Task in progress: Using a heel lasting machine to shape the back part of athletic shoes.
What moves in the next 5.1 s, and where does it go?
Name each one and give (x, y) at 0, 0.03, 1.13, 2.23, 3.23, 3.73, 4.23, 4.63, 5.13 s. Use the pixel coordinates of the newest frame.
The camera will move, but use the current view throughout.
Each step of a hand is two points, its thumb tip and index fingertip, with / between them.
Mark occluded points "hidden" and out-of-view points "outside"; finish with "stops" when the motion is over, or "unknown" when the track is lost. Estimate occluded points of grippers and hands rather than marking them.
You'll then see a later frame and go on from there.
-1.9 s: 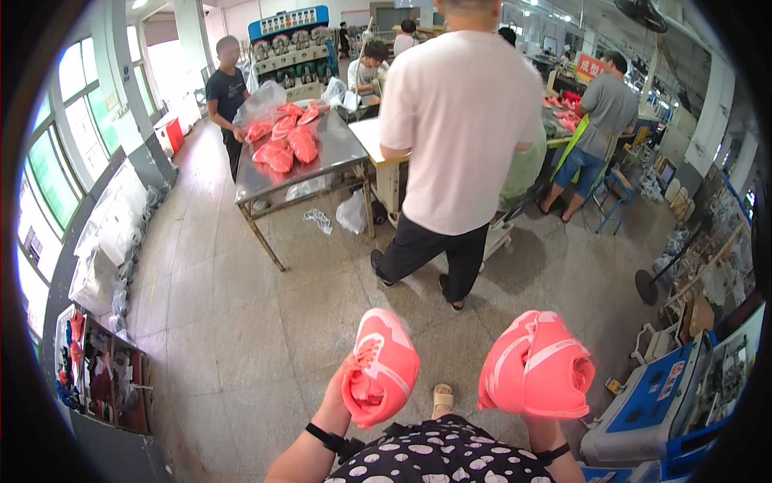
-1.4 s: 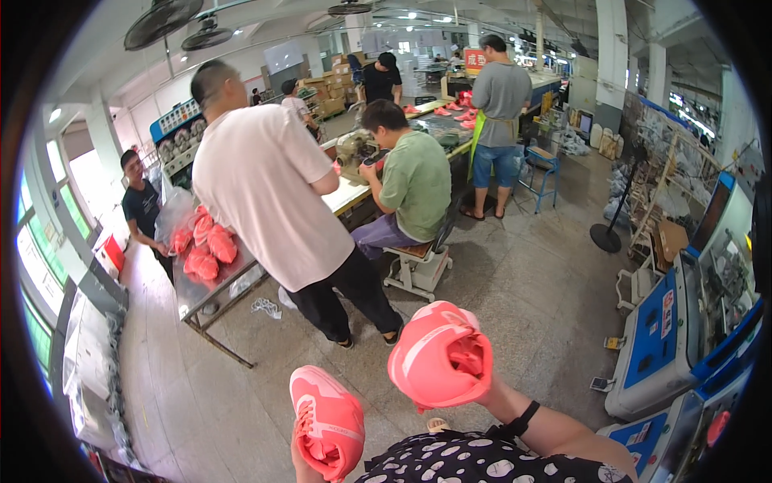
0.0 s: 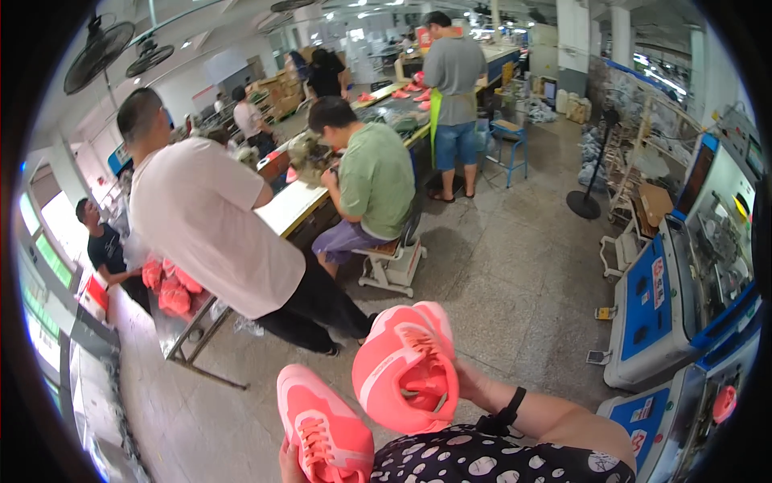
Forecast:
small stack of pink shoe uppers: (323, 429) (325, 431) (282, 426) (158, 390) (204, 262) (244, 212) (252, 215) stops
tall stack of pink shoe uppers: (407, 367) (408, 368) (354, 359) (250, 389) (240, 289) (247, 161) (262, 109) (280, 123) (280, 151)
left hand: (291, 441)/(306, 431) (292, 442)/(306, 431) (259, 448)/(264, 438) (162, 406)/(167, 400) (200, 269)/(208, 268) (236, 215)/(242, 214) (247, 220)/(253, 221) (247, 223)/(252, 227) (247, 223)/(252, 227)
right hand: (437, 361)/(419, 357) (438, 362)/(420, 357) (381, 335)/(369, 333) (227, 376)/(227, 376) (229, 275)/(235, 271) (246, 168)/(249, 168) (267, 111)/(271, 111) (282, 122)/(288, 124) (284, 132)/(292, 131)

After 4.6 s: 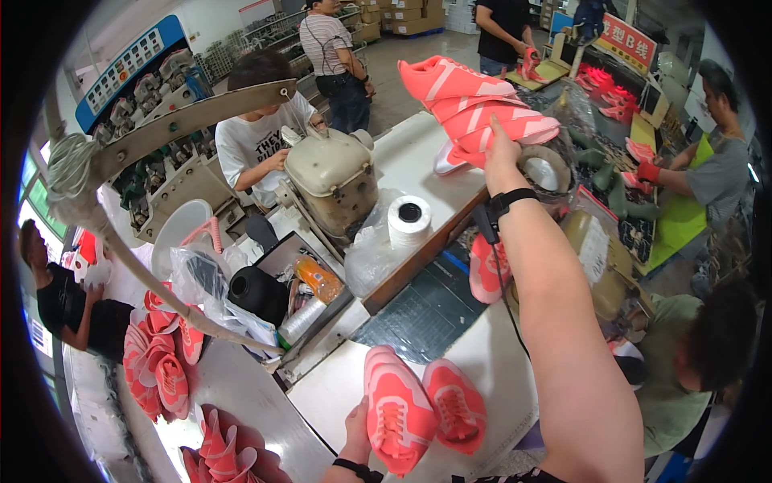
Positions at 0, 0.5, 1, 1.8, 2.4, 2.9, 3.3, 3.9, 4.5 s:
small stack of pink shoe uppers: (397, 408) (399, 411) (397, 409) (442, 341) stops
tall stack of pink shoe uppers: (476, 106) (440, 169) stops
left hand: (364, 399)/(375, 400) (366, 401)/(375, 401) (374, 413)/(380, 404) outside unknown
right hand: (493, 113)/(498, 119) (482, 137)/(497, 139) (483, 434)/(477, 433) outside unknown

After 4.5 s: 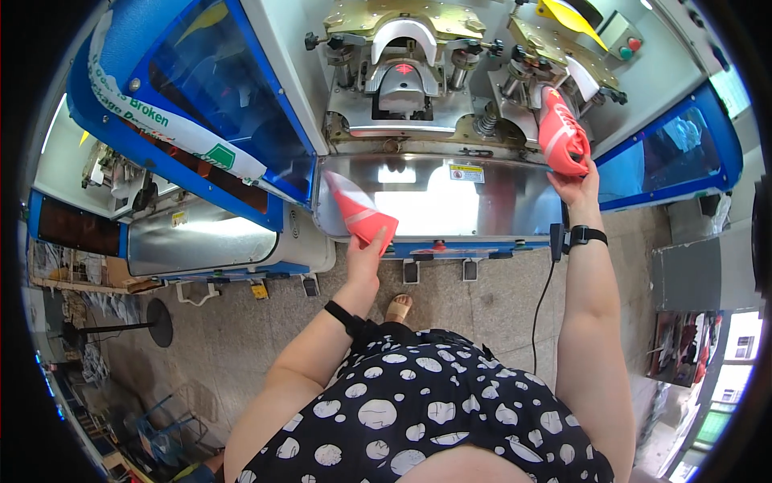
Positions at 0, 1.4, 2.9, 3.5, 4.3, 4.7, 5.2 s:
pink shoe upper: (562, 135) (589, 440) outside outside stops
left hand: (381, 230)/(374, 229) (530, 431)/(550, 427) outside outside outside outside outside
right hand: (587, 153)/(567, 154) (560, 454)/(564, 447) outside outside outside outside outside

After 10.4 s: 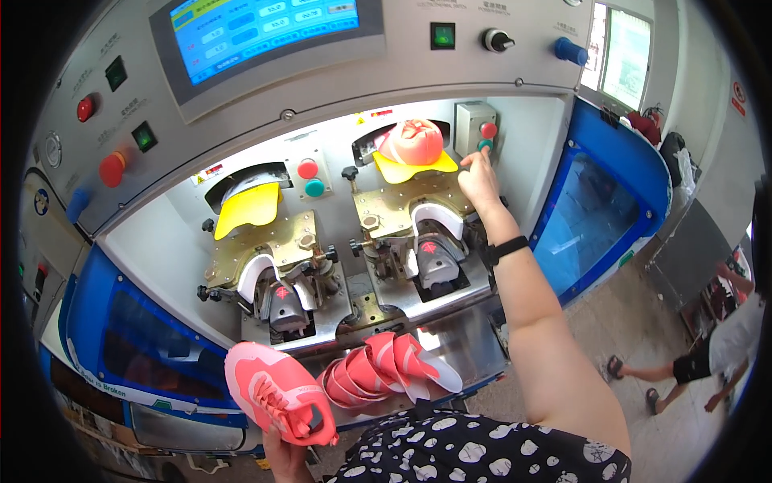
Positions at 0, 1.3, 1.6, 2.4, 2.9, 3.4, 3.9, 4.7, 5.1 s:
long stack of pink shoe uppers: (384, 371) (384, 371) (384, 371) (398, 362) (394, 369) (384, 364) (409, 357) (409, 365) (409, 363)
pink laced shoe upper: (279, 394) (246, 191) stops
left hand: (269, 424)/(273, 399) (234, 419)/(245, 405) (279, 400)/(289, 392) (364, 403)/(344, 361) (361, 402)/(336, 363) (354, 396)/(334, 355) (410, 382)/(399, 338) (400, 381)/(390, 340) (382, 402)/(355, 368)
right hand: (469, 172)/(470, 162) (286, 220)/(289, 203) (304, 229)/(302, 213) (416, 373)/(407, 356) (412, 365)/(412, 362) (384, 356)/(393, 347) (393, 356)/(398, 362) (442, 359)/(443, 358) (434, 371)/(436, 361)

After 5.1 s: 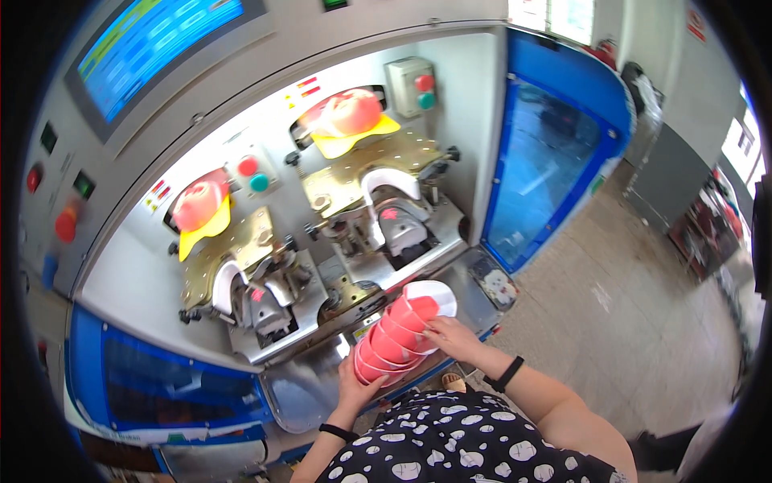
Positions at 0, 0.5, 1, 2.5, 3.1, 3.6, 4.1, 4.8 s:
pink laced shoe upper: (344, 114) (344, 114) (344, 114) (347, 115) (418, 267) (400, 239) stops
left hand: (383, 379)/(348, 351) (338, 371)/(333, 365) (309, 410)/(308, 406) (406, 343)/(404, 338) (418, 304)/(437, 292) (401, 270)/(417, 262) (400, 272)/(415, 263) (402, 273)/(419, 267)
right hand: (424, 336)/(424, 326) (345, 274)/(353, 275) (251, 172)/(256, 172) (368, 87)/(370, 82) (434, 305)/(437, 290) (402, 265)/(394, 244) (404, 264)/(396, 245) (403, 252)/(395, 242)

